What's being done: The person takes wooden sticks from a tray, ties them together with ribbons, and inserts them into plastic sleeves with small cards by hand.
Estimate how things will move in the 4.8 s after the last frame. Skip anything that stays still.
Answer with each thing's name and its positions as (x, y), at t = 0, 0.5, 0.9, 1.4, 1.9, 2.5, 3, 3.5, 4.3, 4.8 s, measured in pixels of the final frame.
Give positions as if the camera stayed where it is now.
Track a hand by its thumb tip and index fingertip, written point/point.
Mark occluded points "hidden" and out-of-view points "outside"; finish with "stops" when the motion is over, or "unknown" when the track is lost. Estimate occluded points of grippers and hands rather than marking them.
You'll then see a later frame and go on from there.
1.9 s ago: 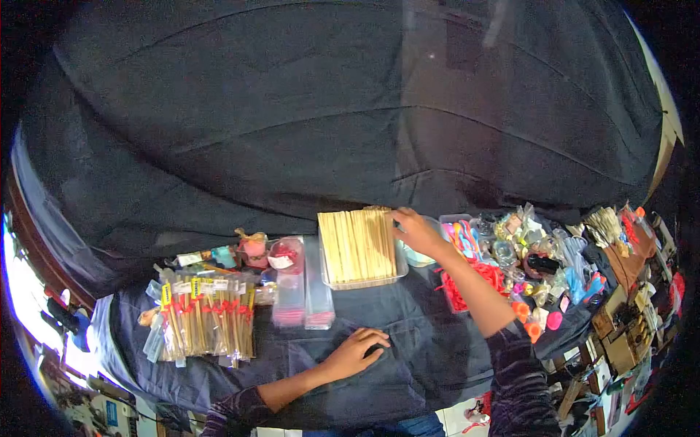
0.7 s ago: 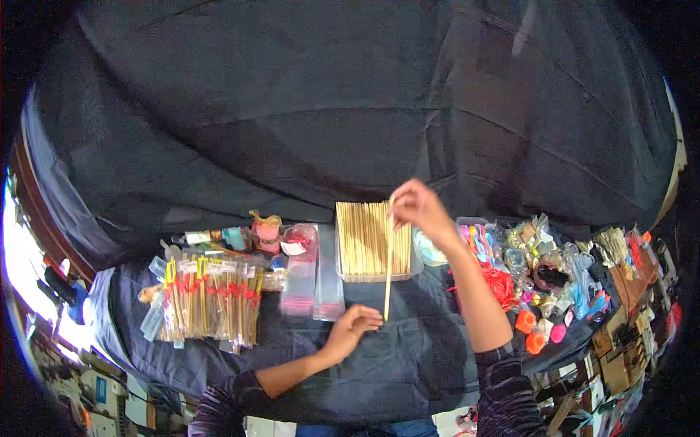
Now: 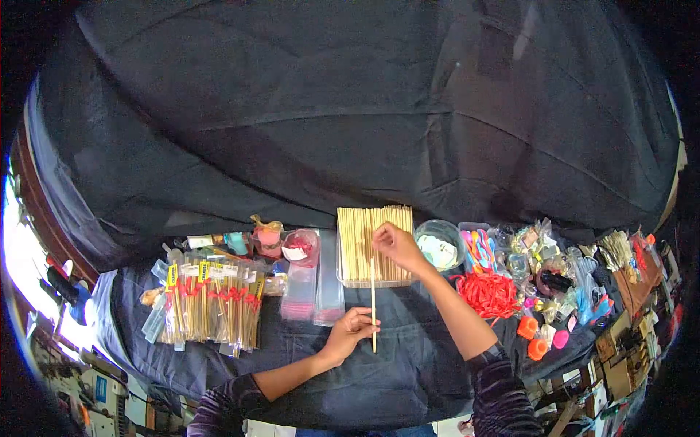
wooden chopstick: hidden hidden hidden (380, 238) (395, 270) (377, 306) stops
right hand: (374, 243)/(377, 238) (374, 215)/(376, 208) (373, 210)/(380, 206) (378, 215)/(382, 207) (395, 228)/(396, 215) (378, 270)/(380, 260) (375, 272)/(377, 260) (374, 272)/(375, 260) (473, 282)/(482, 282) (476, 260)/(479, 264)

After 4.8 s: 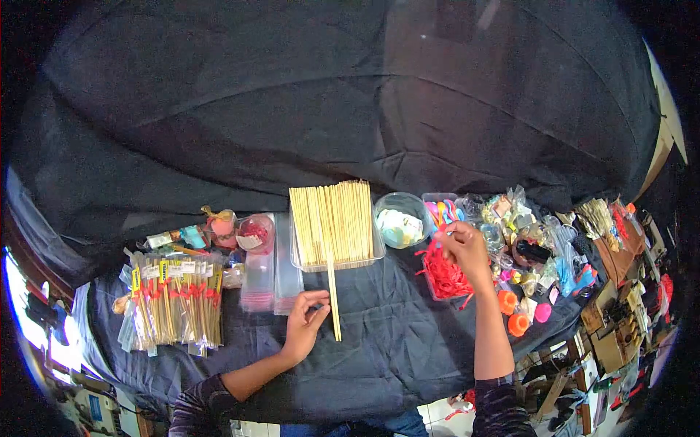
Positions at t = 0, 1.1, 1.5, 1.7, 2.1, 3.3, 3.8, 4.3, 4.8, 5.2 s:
red ribbon: (440, 243) (337, 316) (340, 318) (359, 274) (361, 285) (332, 290) stops
left hand: (328, 309)/(325, 295) (329, 315)/(333, 308) (330, 316)/(327, 306) (320, 306)/(318, 294) (317, 297)/(314, 280) (319, 296)/(317, 294) (323, 294)/(322, 296) (328, 298)/(329, 298) (324, 295)/(324, 294) (319, 292)/(320, 292)
right hand: (441, 235)/(444, 239) (352, 306)/(346, 297) (339, 315)/(340, 317) (374, 277)/(378, 280) (360, 279)/(364, 285) (330, 289)/(339, 293) (339, 290)/(347, 295) (335, 288)/(337, 291) stops

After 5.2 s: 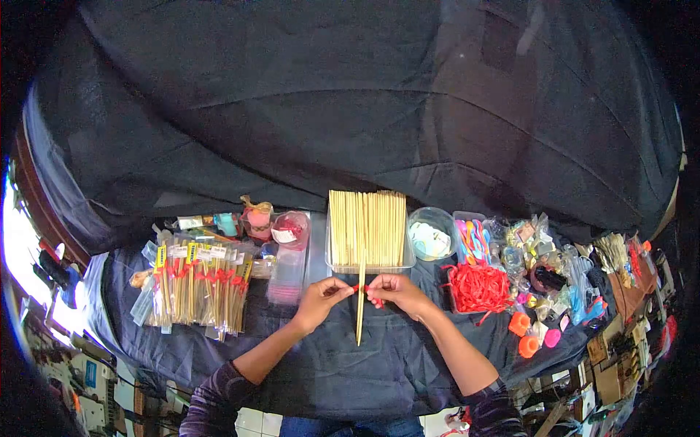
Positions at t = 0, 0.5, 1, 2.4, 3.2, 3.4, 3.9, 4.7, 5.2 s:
left hand: (349, 291)/(350, 292) (353, 292)/(356, 289) (353, 290)/(357, 289) (354, 285)/(357, 282) stops
right hand: (370, 292)/(368, 294) (366, 292)/(366, 292) (364, 292)/(364, 291) (365, 289)/(364, 288) (368, 286)/(367, 284) (368, 285)/(367, 283) (368, 285)/(366, 282) (363, 288)/(362, 285) (363, 284)/(361, 279)

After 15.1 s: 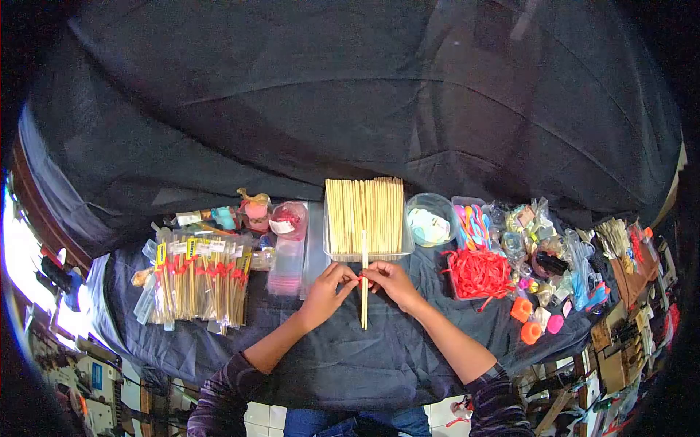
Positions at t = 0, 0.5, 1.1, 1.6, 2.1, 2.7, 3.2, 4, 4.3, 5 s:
wooden chopstick: (363, 279) (364, 279) (364, 280) (365, 279) (360, 281) (361, 281) (361, 282) (366, 283) (365, 282) (379, 284)
wooden chopstick: (366, 279) (367, 279) (367, 280) (368, 279) (364, 281) (364, 281) (365, 283) (369, 283) (369, 282) (383, 284)
red ribbon: (362, 279) (361, 278) (361, 279) (362, 278) (361, 277) (362, 279) (365, 281) (367, 282) (365, 282) (379, 283)
left hand: (356, 284)/(351, 279) (352, 283)/(354, 279) (354, 282)/(352, 277) (356, 281)/(355, 278) (354, 280)/(354, 277) (354, 282)/(351, 284) (356, 282)/(356, 284) (359, 287)/(356, 289) (359, 286)/(356, 288) (322, 276)/(322, 269)
right hand: (365, 271)/(363, 276) (365, 271)/(366, 279) (365, 271)/(365, 278) (366, 270)/(366, 278) (367, 276)/(365, 281) (369, 273)/(372, 278) (372, 278)/(367, 285) (371, 279)/(374, 284) (370, 279)/(375, 283) (379, 265)/(376, 264)

